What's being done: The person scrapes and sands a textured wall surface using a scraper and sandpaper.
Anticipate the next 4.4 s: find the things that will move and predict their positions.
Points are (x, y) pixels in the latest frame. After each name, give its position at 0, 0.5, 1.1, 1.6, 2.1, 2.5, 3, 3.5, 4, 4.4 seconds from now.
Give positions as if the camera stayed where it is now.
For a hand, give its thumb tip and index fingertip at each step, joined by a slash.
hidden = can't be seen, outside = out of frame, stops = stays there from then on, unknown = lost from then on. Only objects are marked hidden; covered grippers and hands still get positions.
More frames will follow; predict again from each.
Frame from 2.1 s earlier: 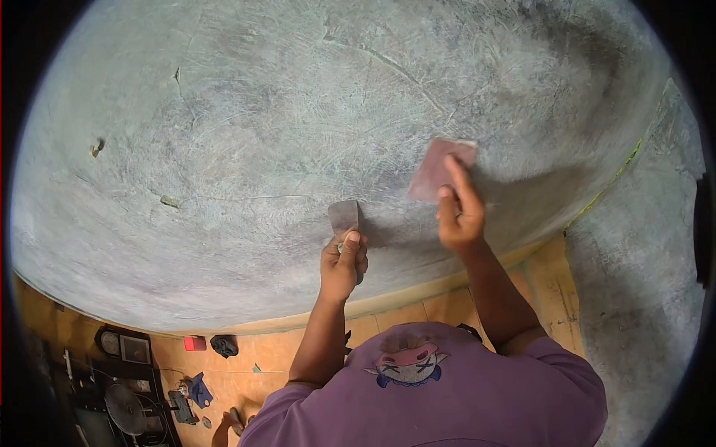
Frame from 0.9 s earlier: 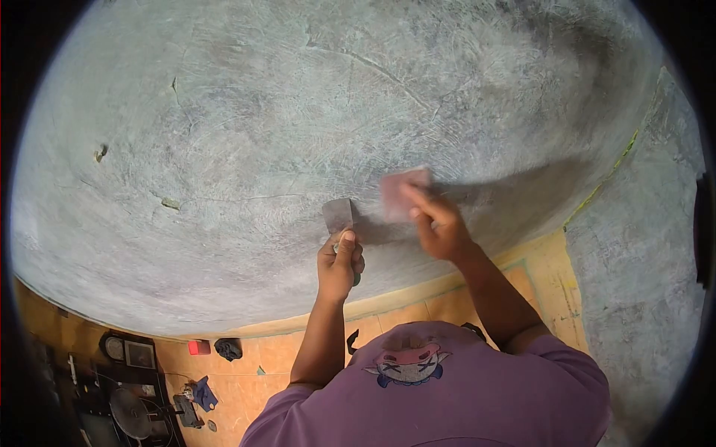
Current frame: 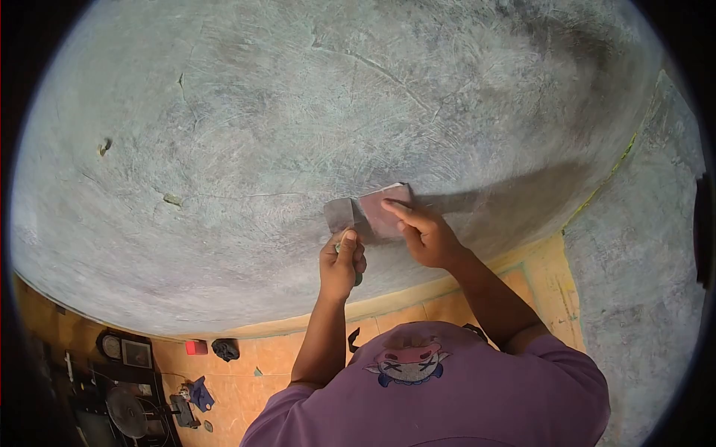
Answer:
metal scraper with green handle: (342, 228) (342, 229) (352, 233) (372, 226) (394, 226) (406, 224) (416, 221) (422, 221) (432, 218) (439, 215)
folded reddish sandpaper: (386, 211) (396, 207) (450, 168) (478, 164) (494, 164) (488, 176) (510, 165) (523, 163) (526, 160) (533, 157)
left hand: (350, 232)/(360, 241) (351, 232)/(361, 242) (358, 237)/(368, 248) (378, 231)/(386, 241) (402, 231)/(409, 238) (414, 229)/(420, 238) (424, 226)/(428, 233) (431, 225)/(435, 232) (441, 224)/(444, 232) (447, 218)/(450, 229)
right hand: (411, 216)/(399, 195) (418, 215)/(407, 189) (450, 192)/(445, 166) (473, 186)/(472, 160) (489, 187)/(486, 165) (491, 191)/(487, 169) (508, 182)/(508, 159) (520, 177)/(521, 156) (525, 176)/(525, 155) (529, 176)/(527, 157)

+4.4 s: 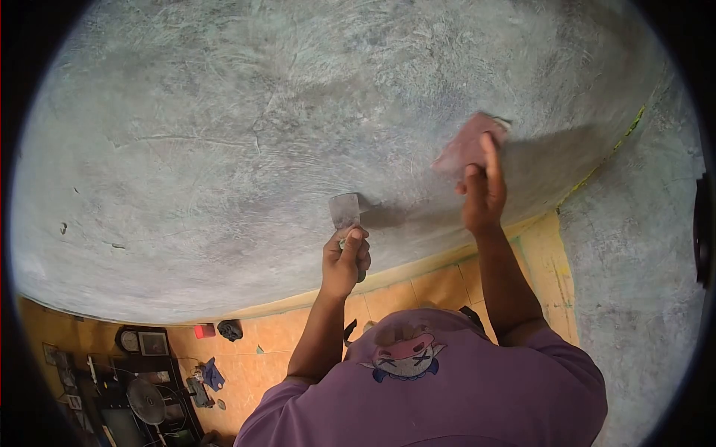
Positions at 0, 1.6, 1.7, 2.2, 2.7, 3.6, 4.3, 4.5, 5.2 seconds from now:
metal scraper with green handle: (348, 225) (329, 233) (328, 234) (327, 236) (319, 233) (316, 226) (317, 227) (317, 226) (296, 237)
folded reddish sandpaper: (472, 145) (404, 178) (383, 195) (386, 192) (409, 163) (381, 189) (402, 154) (366, 195) (411, 156)
left hand: (356, 230)/(365, 238) (336, 238)/(347, 248) (336, 240)/(346, 249) (336, 241)/(346, 251) (322, 236)/(337, 243) (315, 230)/(334, 238) (317, 231)/(335, 240) (316, 231)/(333, 241) (296, 241)/(316, 249)
right hand: (465, 172)/(464, 145) (418, 192)/(414, 161) (403, 205)/(395, 174) (403, 208)/(392, 180) (412, 189)/(408, 157) (394, 201)/(385, 176) (401, 183)/(395, 152) (387, 206)/(375, 182) (405, 184)/(413, 149)

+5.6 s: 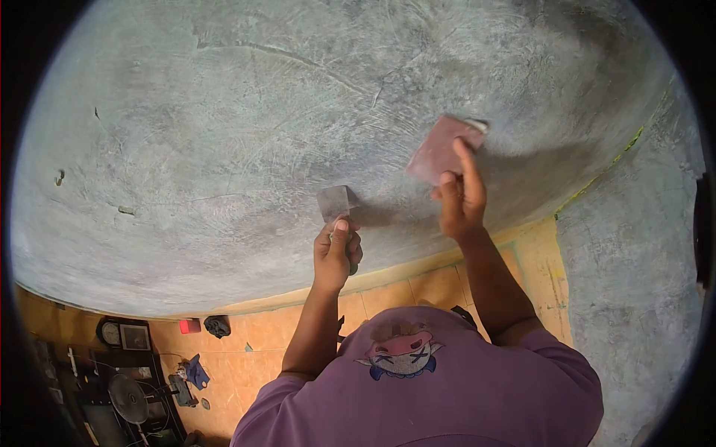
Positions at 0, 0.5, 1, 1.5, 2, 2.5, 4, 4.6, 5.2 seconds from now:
metal scraper with green handle: (337, 215) (328, 224) (322, 230) (317, 227) stops
folded reddish sandpaper: (446, 150) (413, 153) (407, 161) (395, 167) (390, 164) (390, 162) (380, 181) (374, 196) (396, 171)
left hand: (340, 221)/(356, 231) (335, 231)/(348, 238) (327, 237)/(340, 245) (312, 232)/(335, 241) stops
right hand: (440, 180)/(438, 151) (414, 186)/(410, 155) (409, 191)/(409, 159) (398, 196)/(401, 164) (396, 193)/(394, 162) (394, 194)/(393, 164) (385, 207)/(381, 181) (387, 213)/(373, 191) (403, 198)/(388, 175)

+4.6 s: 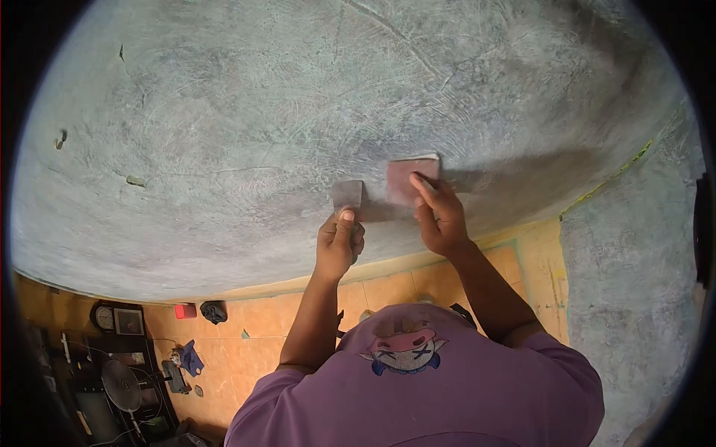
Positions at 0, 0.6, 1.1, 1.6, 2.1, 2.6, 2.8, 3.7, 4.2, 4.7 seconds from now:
folded reddish sandpaper: (413, 181) (438, 158) (439, 153) (432, 159) (426, 156) (417, 158) (399, 180) (411, 164) (415, 166) (407, 178)
right hand: (423, 200)/(413, 176) (441, 185)/(431, 160) (441, 182)/(431, 156) (438, 186)/(426, 161) (431, 183)/(419, 160) (426, 182)/(410, 160) (414, 198)/(397, 179) (424, 186)/(409, 165) (428, 188)/(413, 165) (422, 197)/(406, 177)

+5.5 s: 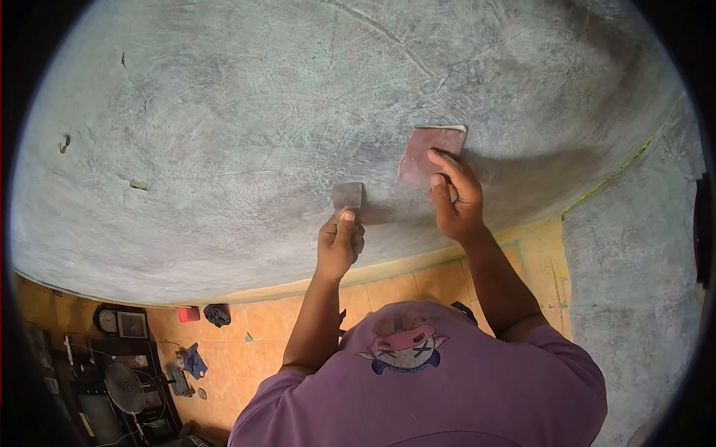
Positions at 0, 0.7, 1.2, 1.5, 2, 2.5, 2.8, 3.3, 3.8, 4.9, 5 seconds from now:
folded reddish sandpaper: (432, 155) (397, 183) (405, 175) (409, 176) (402, 182) (403, 184) (417, 157) (419, 163) (417, 160) (406, 186) (411, 172)
right hand: (434, 181)/(425, 158) (412, 200)/(397, 183) (419, 194)/(404, 176) (420, 193)/(408, 175) (414, 198)/(401, 179) (414, 198)/(401, 180) (423, 183)/(411, 164) (423, 187)/(413, 166) (423, 185)/(413, 164) (414, 201)/(404, 181) (417, 193)/(408, 172)

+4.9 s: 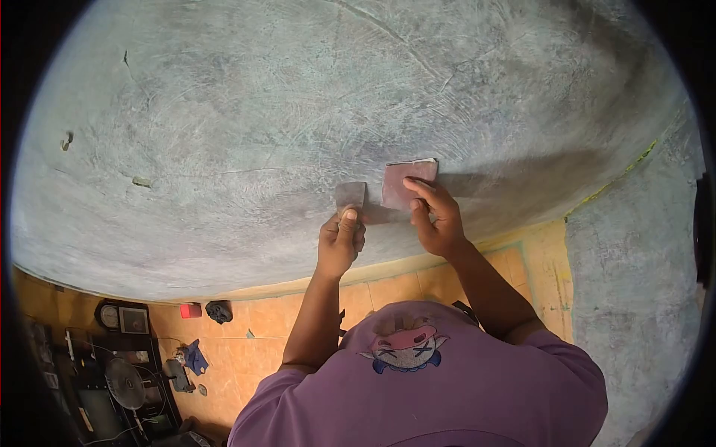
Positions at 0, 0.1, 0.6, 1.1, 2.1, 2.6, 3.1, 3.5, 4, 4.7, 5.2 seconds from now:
folded reddish sandpaper: (409, 186) (415, 172) (418, 166) (420, 164) (429, 148) (419, 155) (414, 174) (427, 160) (420, 167) (434, 171) (434, 161)
left hand: (349, 209)/(363, 222) (349, 210)/(363, 223) (349, 210)/(363, 223) (351, 210)/(364, 221) (349, 210)/(363, 222) (350, 209)/(363, 222) (350, 210)/(364, 222) (353, 212)/(365, 221) (349, 215)/(367, 225) (354, 224)/(364, 232) (351, 221)/(360, 226)
right hand: (417, 201)/(407, 181) (421, 193)/(412, 172) (424, 189)/(416, 167) (425, 186)/(415, 165) (434, 175)/(423, 153) (425, 180)/(415, 157) (421, 194)/(411, 173) (433, 184)/(425, 162) (429, 191)/(420, 169) (431, 189)/(428, 169) (436, 180)/(429, 161)

